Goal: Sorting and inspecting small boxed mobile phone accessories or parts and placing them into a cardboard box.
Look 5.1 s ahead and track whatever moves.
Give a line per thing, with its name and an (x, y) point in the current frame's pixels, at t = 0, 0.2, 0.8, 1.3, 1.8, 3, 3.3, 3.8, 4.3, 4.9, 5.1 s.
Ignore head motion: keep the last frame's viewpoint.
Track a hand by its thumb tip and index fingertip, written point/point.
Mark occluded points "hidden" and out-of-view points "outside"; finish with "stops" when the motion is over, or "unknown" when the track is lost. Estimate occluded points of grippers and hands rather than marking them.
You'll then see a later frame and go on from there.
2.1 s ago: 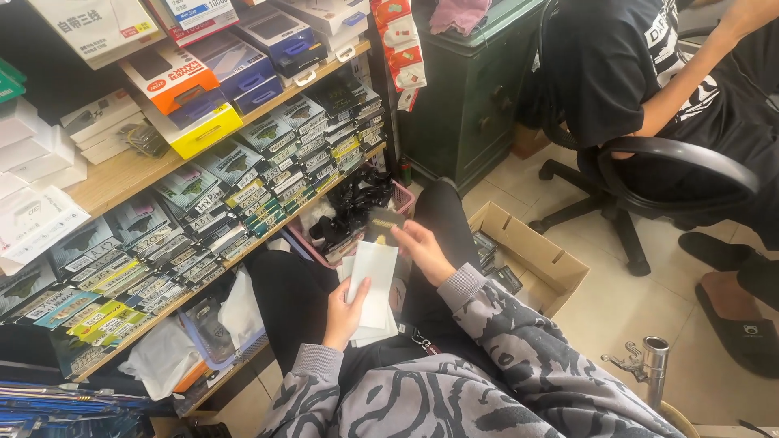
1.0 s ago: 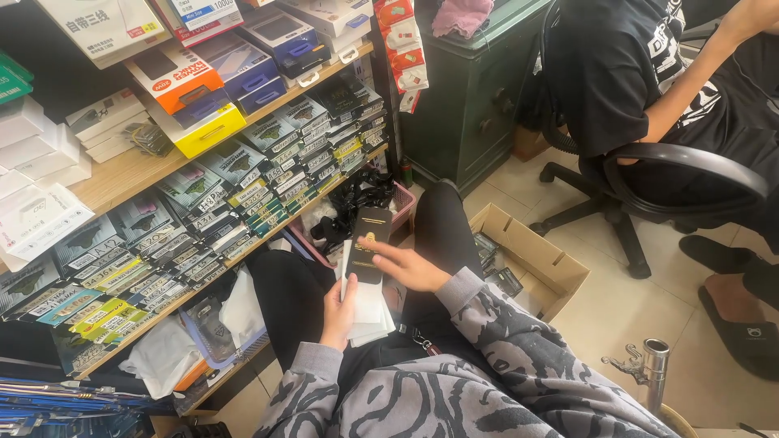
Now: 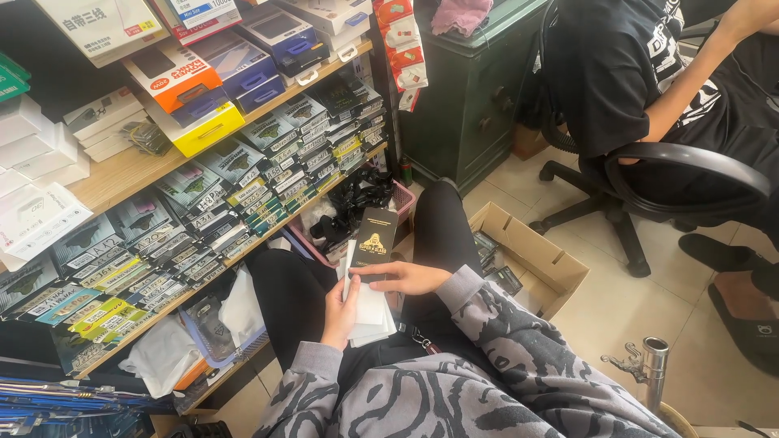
right hand: (370, 283)/(351, 273) (371, 259)/(355, 254) (366, 279)/(350, 270) (384, 236)/(382, 207) (368, 267)/(353, 261) (380, 242)/(377, 212) (367, 286)/(350, 274) (376, 249)/(364, 244) (373, 251)/(358, 234) (391, 230)/(388, 208) (379, 247)/(369, 223)

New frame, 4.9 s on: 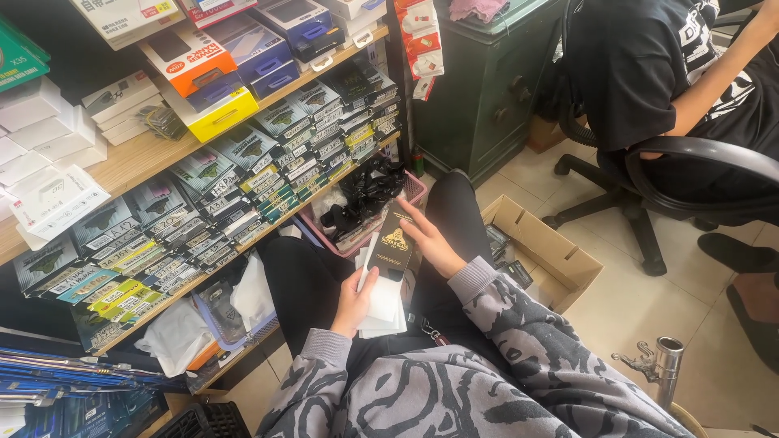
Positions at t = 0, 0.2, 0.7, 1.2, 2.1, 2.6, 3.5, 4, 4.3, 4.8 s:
black screen protector with gold logo: (396, 240) (392, 238) (389, 239) (383, 234) (374, 231) (376, 232) (387, 236) stops
white paper sleeve: (368, 260) (364, 259) (362, 258) (357, 257) (350, 257) (353, 257) (360, 259) stops
left hand: (379, 266)/(385, 281) (378, 263)/(384, 278) (375, 263)/(382, 277) (368, 264)/(377, 273) (363, 262)/(373, 271) (365, 259)/(374, 271) (372, 265)/(379, 276) stops
right hand: (403, 219)/(401, 198) (390, 236)/(381, 212) (388, 238)/(376, 218) (380, 274)/(363, 261) (379, 273)/(362, 265) (388, 238)/(374, 235) (381, 272)/(364, 262) (398, 224)/(401, 194) (381, 263)/(367, 239) (388, 240)/(376, 219)

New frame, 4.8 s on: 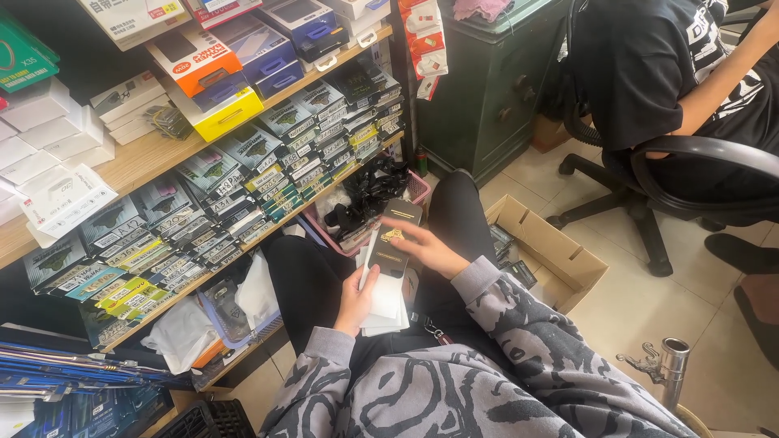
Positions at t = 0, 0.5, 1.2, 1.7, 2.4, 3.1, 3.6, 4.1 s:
black screen protector with gold logo: (394, 237) (388, 233) (387, 236) (376, 230) (389, 235) (388, 250) (406, 211) (397, 218)
white paper sleeve: (368, 258) (362, 257) (361, 257) (353, 256) (365, 258) (365, 262) (384, 293) (384, 291)
stack of white sleeves: (387, 302) (384, 301) (383, 301) (379, 299) (386, 302) (387, 308) (375, 287) (373, 288)
left hand: (381, 263)/(388, 274) (375, 262)/(384, 272) (375, 261)/(384, 274) (366, 259)/(376, 268) (379, 262)/(385, 272) (370, 260)/(380, 257) stops
right hand: (392, 239)/(379, 218) (383, 277)/(367, 261) (383, 249)/(372, 225) (385, 263)/(374, 268) (397, 232)/(394, 221) (391, 243)/(387, 240) (416, 216)/(423, 204) (404, 223)/(405, 205)

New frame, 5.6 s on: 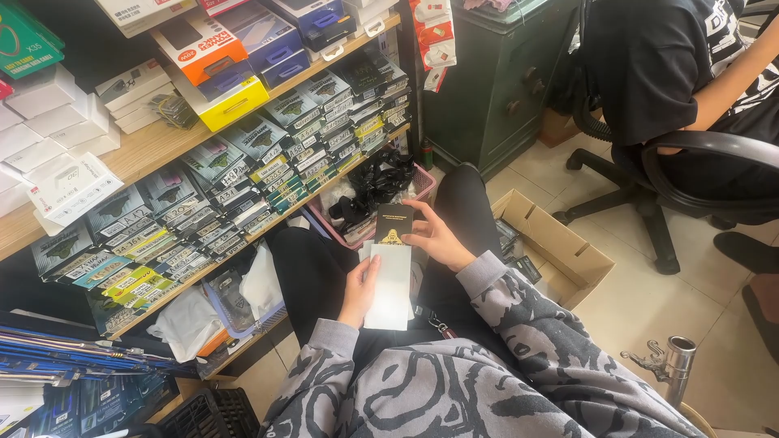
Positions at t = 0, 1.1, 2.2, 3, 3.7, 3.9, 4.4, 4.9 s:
white paper sleeve: (389, 286) (405, 250) hidden hidden hidden hidden hidden hidden
left hand: (383, 258)/(388, 258) (368, 256)/(387, 256) (373, 254)/(395, 257) (378, 266)/(379, 248) (380, 255)/(379, 252) (386, 263)/(383, 256) (399, 270)/(396, 270) (392, 263)/(391, 263)
right hand: (402, 239)/(401, 200) (427, 219)/(421, 205) (540, 285)/(546, 293) (445, 199)/(435, 194) (396, 233)/(393, 230) (398, 231)/(394, 237) (399, 231)/(396, 234) (404, 211)/(401, 215)

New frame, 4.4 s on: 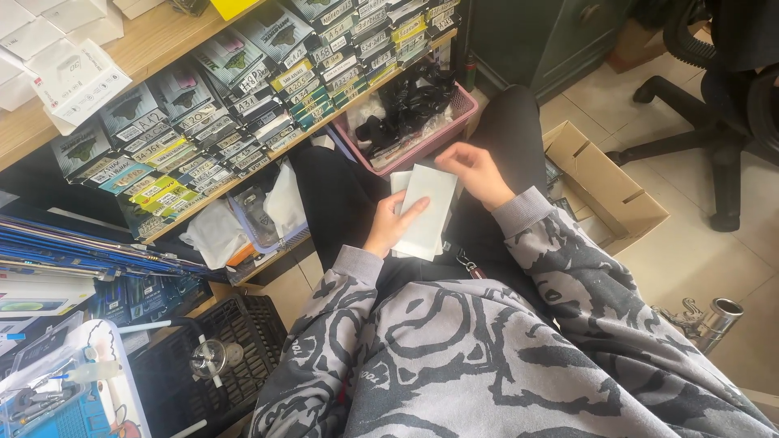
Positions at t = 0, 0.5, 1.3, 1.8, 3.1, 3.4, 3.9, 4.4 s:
black screen protector with gold logo: hidden (445, 144) (439, 152) (430, 153) (435, 156) (438, 160) (431, 153) (425, 152)
white paper sleeve: (425, 208) (425, 207) (402, 185) (397, 184) (401, 185) (403, 186) (397, 183) (392, 181)
left hand: (434, 202)/(430, 202) (427, 194)/(425, 193) (417, 187)/(418, 190) (416, 184)/(416, 187) (414, 190)/(417, 191) (418, 188)/(420, 191) (412, 185)/(415, 187) (408, 179)/(411, 184)
right hand: (437, 159)/(434, 162) (447, 135)/(442, 140) (444, 139)/(442, 150) (435, 160)/(428, 128) (429, 166)/(415, 153) (439, 156)/(445, 115) (423, 170)/(410, 159) (421, 173)/(413, 143)

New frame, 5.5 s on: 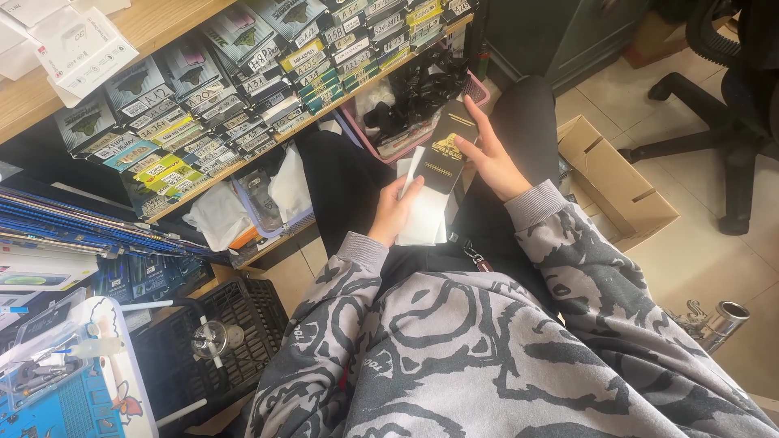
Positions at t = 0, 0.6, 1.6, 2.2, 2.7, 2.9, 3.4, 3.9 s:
black screen protector with gold logo: (449, 147) (446, 144) (434, 138) (453, 152) (448, 145) (452, 150) (432, 138) (442, 143)
right hand: (458, 139)/(468, 97) (431, 180)/(416, 168) (434, 178)/(422, 183) (456, 138)/(461, 100) (433, 167)/(417, 165) (461, 136)/(455, 109) (428, 178)/(410, 169) (459, 133)/(448, 119)

